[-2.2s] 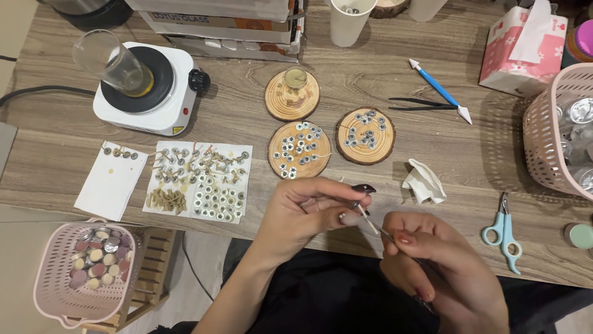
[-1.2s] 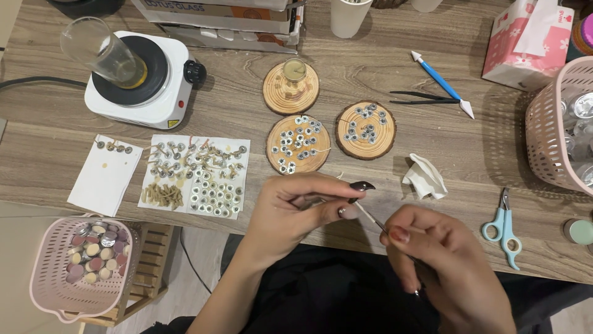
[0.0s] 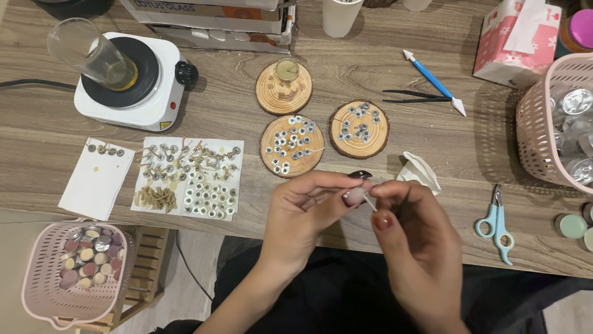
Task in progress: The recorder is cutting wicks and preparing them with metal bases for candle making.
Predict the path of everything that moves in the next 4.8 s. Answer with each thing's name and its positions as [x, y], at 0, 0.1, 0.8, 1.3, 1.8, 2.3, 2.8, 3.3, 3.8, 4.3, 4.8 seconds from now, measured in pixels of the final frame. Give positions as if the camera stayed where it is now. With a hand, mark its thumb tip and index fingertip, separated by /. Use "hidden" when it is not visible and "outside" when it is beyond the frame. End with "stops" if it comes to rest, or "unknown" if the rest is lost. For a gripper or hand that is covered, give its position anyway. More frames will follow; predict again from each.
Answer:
thin metal tweezers: hidden hidden [433, 189] [426, 187] [418, 181] [413, 181] [412, 183] [414, 187] [405, 203] [402, 205] [407, 191]
short white candle wick: [370, 201] [372, 196] [391, 179] [381, 179] [377, 173] [373, 172] [372, 174] [374, 178] [371, 186] [369, 182] hidden
small round metal wick base: [363, 191] [369, 188] [385, 174] [375, 176] [373, 173] [367, 172] [366, 172] [368, 175] [368, 184] [366, 182] [367, 188]
left hand: [351, 199]/[355, 181] [355, 200]/[357, 181] [369, 185]/[379, 166] [359, 183]/[369, 169] [358, 180]/[373, 171] [350, 178]/[369, 169] [347, 176]/[362, 167] [353, 185]/[363, 169] [355, 193]/[364, 175] [354, 192]/[360, 175] [357, 200]/[359, 180]
right hand: [382, 213]/[380, 194] [378, 208]/[378, 192] [398, 189]/[400, 179] [389, 188]/[395, 179] [386, 182]/[390, 172] [380, 181]/[384, 174] [377, 182]/[382, 175] [378, 191]/[387, 186] [380, 193]/[389, 184] [376, 187]/[384, 180] [381, 194]/[376, 185]

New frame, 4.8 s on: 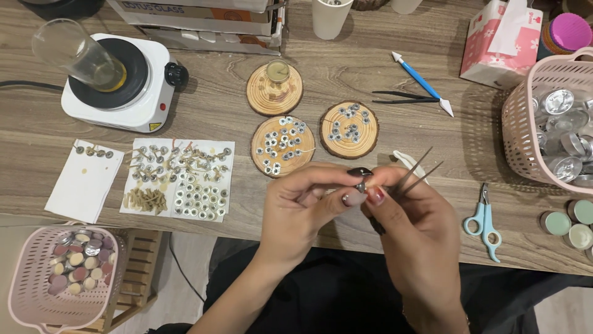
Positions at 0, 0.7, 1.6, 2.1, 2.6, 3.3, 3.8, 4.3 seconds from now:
thin metal tweezers: [400, 189] [400, 188] [402, 187] [410, 189] [408, 192] [411, 201] [403, 191] [406, 187]
small round metal wick base: [360, 187] [369, 189] [372, 186] [376, 184] [371, 186] [370, 187] [369, 186] [381, 183]
left hand: [350, 199]/[352, 179] [355, 203]/[357, 182] [363, 200]/[360, 175] [369, 205]/[369, 170] [370, 206]/[368, 172] [364, 206]/[368, 177] [363, 203]/[367, 178] [372, 216]/[370, 163]
right hand: [374, 193]/[369, 184] [379, 192]/[367, 186] [384, 185]/[370, 184] [390, 186]/[378, 186] [382, 194]/[380, 178] [382, 187]/[379, 181] [381, 188]/[370, 183] [384, 191]/[374, 195]

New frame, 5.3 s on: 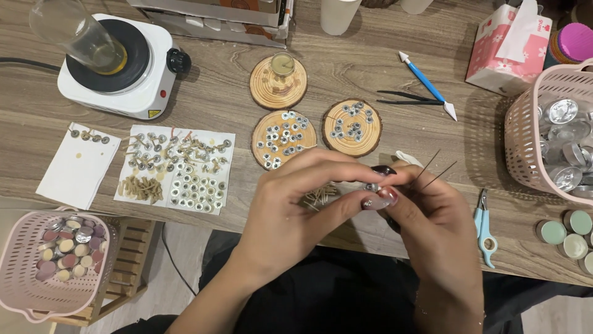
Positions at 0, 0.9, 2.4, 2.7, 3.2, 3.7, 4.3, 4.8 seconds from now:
thin metal tweezers: [417, 186] [435, 201] [413, 194] [375, 196] [385, 183] [403, 165] [404, 164] [425, 169]
short white candle wick: hidden [375, 184] [367, 177] [344, 176] [354, 152] [362, 158] [372, 164] [411, 152]
small round metal wick base: [372, 187] [357, 161] [325, 169] [333, 171] [350, 152] [376, 156] [367, 167] [351, 147]
left hand: [367, 202]/[376, 177] [341, 165]/[368, 151] [293, 131]/[348, 119] [298, 128]/[362, 117] [332, 121]/[368, 103] [364, 162]/[377, 138] [352, 172]/[375, 146] [339, 150]/[351, 146]
right hand: [386, 194]/[381, 182] [389, 187]/[390, 180] [381, 179]/[381, 172] [338, 184]/[345, 171] [354, 166]/[357, 150] [378, 155]/[379, 148] [386, 159]/[382, 157] [397, 157]/[402, 150]

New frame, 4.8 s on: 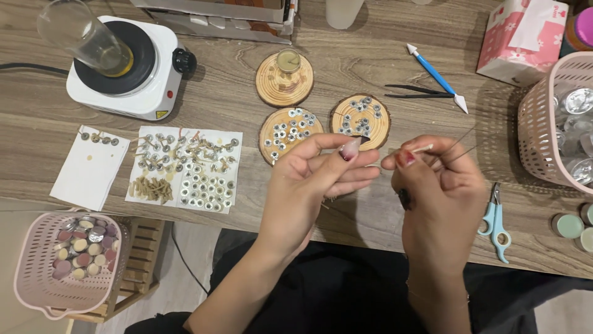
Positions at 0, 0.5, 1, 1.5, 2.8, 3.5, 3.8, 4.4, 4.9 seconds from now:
thin metal tweezers: [435, 167] [436, 174] [459, 195] [406, 186] [384, 183] [391, 185] [392, 185] [391, 184] [387, 199]
short white candle wick: [420, 149] [413, 153] [449, 161] hidden hidden hidden hidden hidden hidden
small round metal wick base: [357, 146] [357, 145] [360, 148] [346, 144] [356, 153] [357, 154] [355, 151] [362, 152] [368, 174]
left hand: [345, 149]/[357, 144] [338, 148]/[359, 137] [343, 151]/[364, 138] [331, 148]/[349, 133] [344, 160]/[357, 142] [342, 159]/[360, 145] [340, 158]/[358, 141] [351, 165]/[362, 145] [357, 174]/[360, 152]
right hand: [406, 155]/[410, 147] [403, 158]/[401, 151] [433, 159]/[441, 155] [381, 173]/[384, 168] [373, 180]/[379, 167] [377, 182]/[383, 170] [380, 183]/[387, 168] [377, 177]/[382, 171] [384, 184]/[363, 186]

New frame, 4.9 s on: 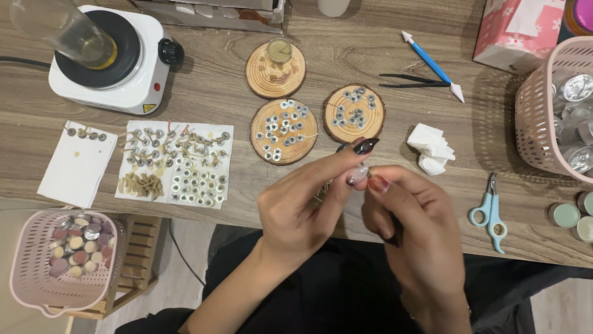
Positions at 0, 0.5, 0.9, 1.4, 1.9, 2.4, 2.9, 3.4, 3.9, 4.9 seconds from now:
thin metal tweezers: [385, 197] [383, 200] [382, 203] [381, 206] [502, 188] [492, 171] [382, 165] [469, 109] hidden hidden
small round metal wick base: [364, 171] [359, 172] [366, 170] [381, 170] [509, 163] [505, 145] [370, 136] hidden hidden [399, 95]
crumpled white tissue: [430, 148] [430, 148] [430, 148] [430, 148] [430, 148] [430, 148] [430, 148] [430, 148] [430, 148] [435, 135]
left hand: [353, 172]/[355, 149] [345, 172]/[341, 140] [348, 173]/[350, 159] [340, 168]/[347, 138] [438, 178]/[459, 141] [466, 158]/[470, 125] [381, 140]/[399, 138] [371, 158]/[365, 117] [378, 100]/[391, 59] [391, 94]/[392, 84]
right hand: [381, 180]/[359, 183] [363, 184]/[351, 179] [369, 181]/[369, 171] [385, 184]/[378, 175] [510, 178]/[499, 167] [497, 173]/[488, 158] [392, 181]/[375, 179] [483, 114]/[475, 109] [405, 98]/[410, 87] [422, 156]/[444, 125]

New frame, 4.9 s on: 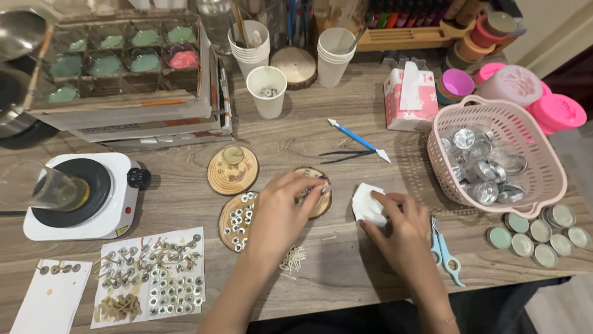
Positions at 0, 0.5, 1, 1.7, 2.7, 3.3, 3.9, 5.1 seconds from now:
thin metal tweezers: hidden [381, 210] [370, 126] [358, 32] hidden hidden hidden hidden
small round metal wick base: [326, 188] [314, 190] [328, 214] [308, 206] [325, 191] stops
black tweezers: [348, 155] [348, 155] [348, 155] [348, 155] [348, 156] [348, 192] [339, 199] [341, 201]
left hand: [320, 190]/[319, 181] [304, 208]/[308, 189] [322, 214]/[322, 192] [316, 212]/[316, 207] [325, 201]/[320, 199] [314, 201]/[314, 193] [315, 203]/[315, 199] [318, 201]/[317, 194]
right hand: [365, 224]/[373, 196] [364, 217]/[367, 193] [351, 194]/[343, 184] [365, 18]/[364, 18] [351, 169]/[351, 151] [333, 201]/[342, 186] [325, 204]/[334, 193] [330, 200]/[336, 187]

